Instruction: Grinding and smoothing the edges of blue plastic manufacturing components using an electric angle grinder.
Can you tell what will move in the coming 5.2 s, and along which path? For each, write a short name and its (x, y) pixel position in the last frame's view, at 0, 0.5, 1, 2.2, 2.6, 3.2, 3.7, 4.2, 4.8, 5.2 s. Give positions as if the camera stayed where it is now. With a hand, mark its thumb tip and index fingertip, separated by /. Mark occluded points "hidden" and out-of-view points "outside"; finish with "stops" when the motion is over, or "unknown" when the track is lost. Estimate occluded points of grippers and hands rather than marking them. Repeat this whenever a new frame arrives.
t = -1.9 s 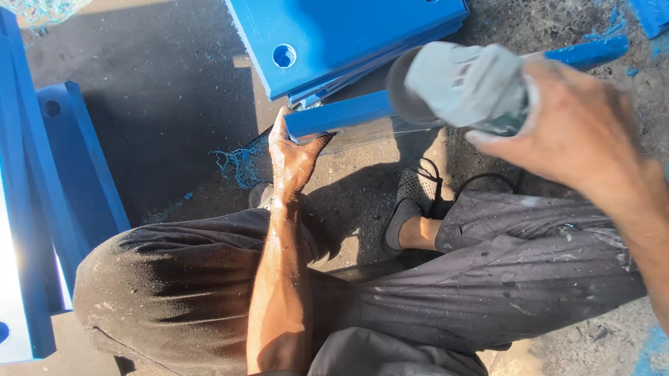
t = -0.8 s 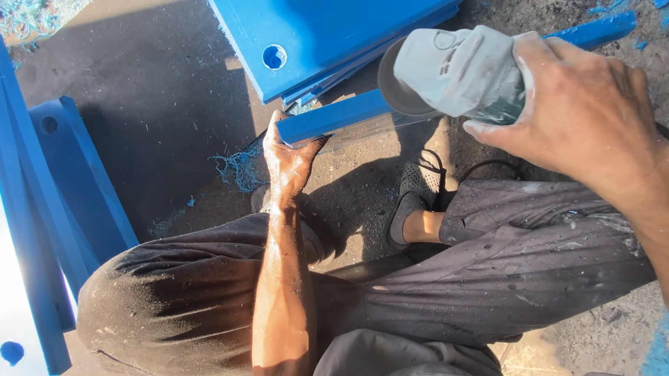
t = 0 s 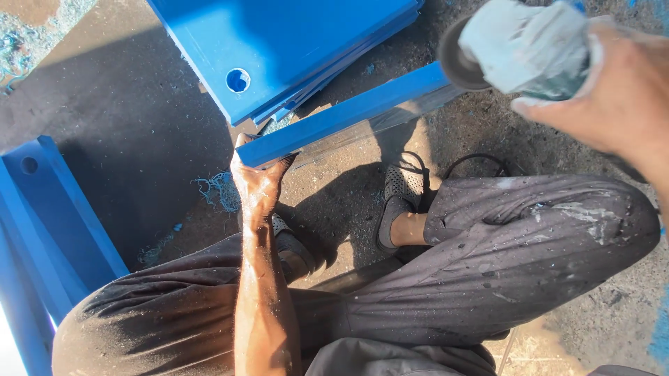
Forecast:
electric angle grinder: (559, 65) (630, 49) (612, 52) (632, 38) outside (646, 15) (643, 22) (665, 35) (498, 24) (351, 43)
blue plastic plate with corner holes: (397, 102) (392, 103) (381, 107) (380, 101) (389, 94) (373, 90) (369, 91) (379, 90) (402, 99) (400, 101)
left hand: (293, 150)/(271, 147) (291, 147)/(271, 133) (295, 147)/(273, 138) (294, 144)/(268, 138) (291, 144)/(268, 138) (283, 142)/(250, 128) (278, 143)/(250, 134) (281, 144)/(256, 137) (296, 161)/(270, 149) (305, 160)/(268, 138)
right hand: (526, 108)/(575, 41) (585, 80)/(638, 32) (571, 92)/(638, 34) (586, 83)/(663, 2) (624, 69)/outside (599, 51)/outside (593, 56)/outside (619, 60)/outside (484, 71)/(470, 4) (319, 86)/(335, 55)

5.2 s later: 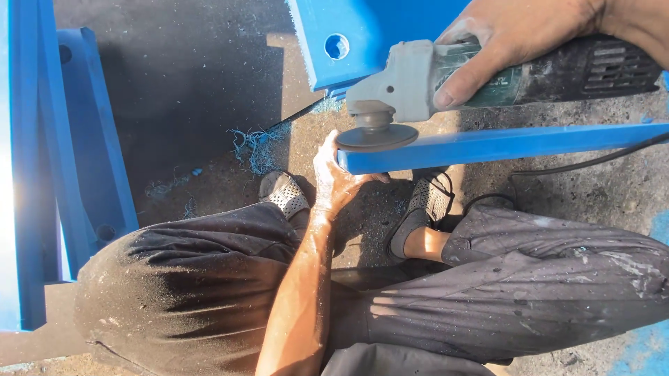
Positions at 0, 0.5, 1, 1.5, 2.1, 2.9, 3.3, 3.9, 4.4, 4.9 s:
electric angle grinder: (491, 77) (667, 64) outside outside outside outside outside (655, 165) outside outside
blue plastic plate with corner holes: (507, 144) (486, 135) (467, 145) (490, 130) (606, 168) (478, 125) (496, 159) (433, 173) (442, 167) (439, 167)
left hand: (383, 169)/(352, 137) (366, 157)/(344, 143) (351, 155)/(336, 148) (368, 146)/(350, 148) (620, 165)/(588, 112) (494, 99)/(518, 36) (387, 192)/(335, 150) (361, 183)/(327, 146) (355, 182)/(322, 141) (357, 184)/(327, 153)
right hand: (448, 109)/(457, 81) (647, 91)/(655, 59) outside outside outside outside outside (604, 208)/outside outside outside

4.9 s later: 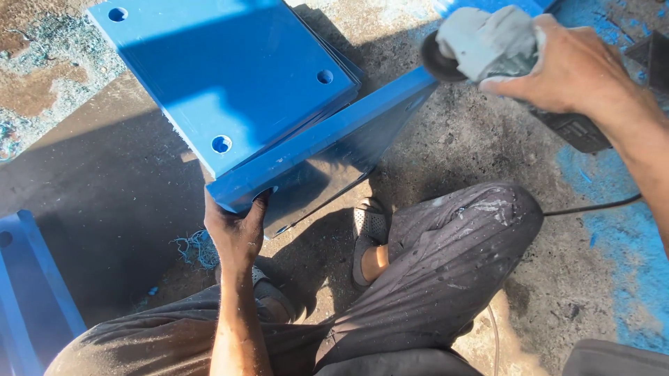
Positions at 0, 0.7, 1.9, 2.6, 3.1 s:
electric angle grinder: (517, 68) (545, 74) (395, 131) (434, 94) (356, 120)
blue plastic plate with corner holes: (326, 157) (331, 152) (318, 161) (311, 164) (318, 164)
right hand: (491, 95)/(530, 37) (515, 72)/(536, 49) (391, 178)/(402, 94) (413, 148)/(415, 87) (363, 170)/(360, 90)

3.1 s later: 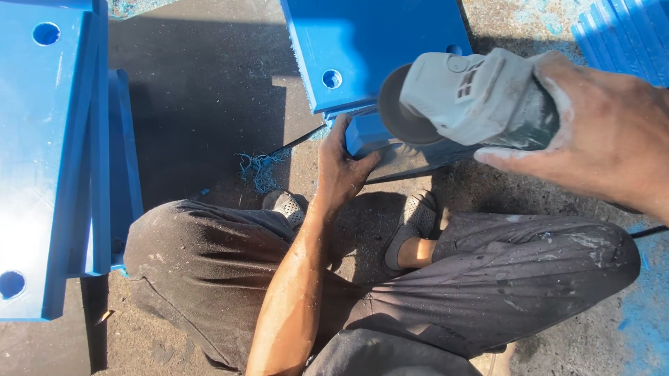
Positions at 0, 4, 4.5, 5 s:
blue plastic plate with corner holes: (444, 141) outside (105, 129) (105, 129)
blue plastic plate with corner holes: (371, 31) (371, 31) (371, 31) (422, 14)
left hand: (386, 148)/(366, 124) (80, 185)/outside (314, 72)/(273, 80) (353, 81)/(318, 80)

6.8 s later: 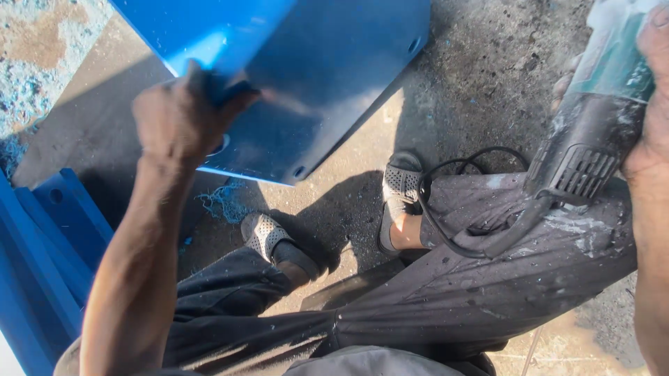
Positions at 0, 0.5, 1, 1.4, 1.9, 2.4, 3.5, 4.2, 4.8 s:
electric angle grinder: (606, 89) (596, 68) outside outside outside outside outside outside outside
blue plastic plate with corner holes: (314, 68) (333, 82) (305, 79) (294, 84) (299, 72) (296, 81) (297, 73) (301, 75) (314, 66)
left hand: (247, 99)/(197, 90) (253, 149)/(204, 131) (230, 146)/(203, 141) (219, 153)/(199, 142) (223, 147)/(200, 138) (226, 149)/(209, 147) (224, 143)/(207, 142) (227, 145)/(210, 144) (223, 147)/(203, 140)
right hand: (658, 45)/(595, 62) (619, 30)/(596, 24) (506, 10)/outside (468, 23)/outside outside outside outside outside outside

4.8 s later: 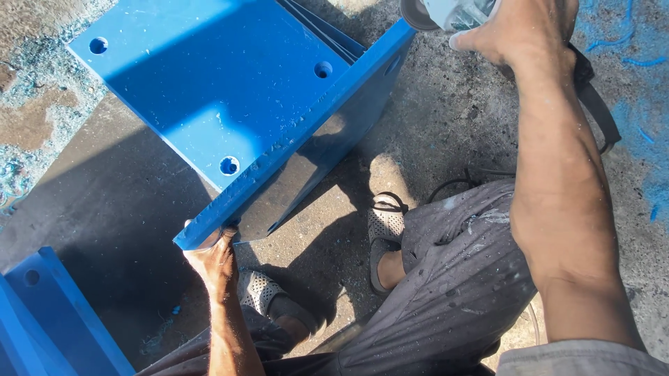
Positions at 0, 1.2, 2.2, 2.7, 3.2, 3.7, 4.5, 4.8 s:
electric angle grinder: (481, 16) (422, 55) (225, 225) (236, 218) (228, 216) (230, 217) (257, 195) (280, 184)
blue plastic plate with corner holes: (308, 141) (288, 149) (281, 169) (276, 175) (271, 180) (276, 173) (284, 176) (283, 178)
left hand: (233, 223)/(211, 219) (229, 217)/(208, 216) (220, 236)/(192, 221) (225, 240)/(184, 222) (218, 245)/(193, 226) (234, 239)/(188, 221) (233, 241)/(204, 222) (231, 241)/(205, 225)
right hand: (454, 45)/(498, 3) (409, 92)/(424, 21) (242, 263)/(208, 192) (254, 259)/(232, 188) (244, 257)/(222, 196) (251, 254)/(221, 184) (269, 234)/(252, 172) (281, 226)/(269, 175)

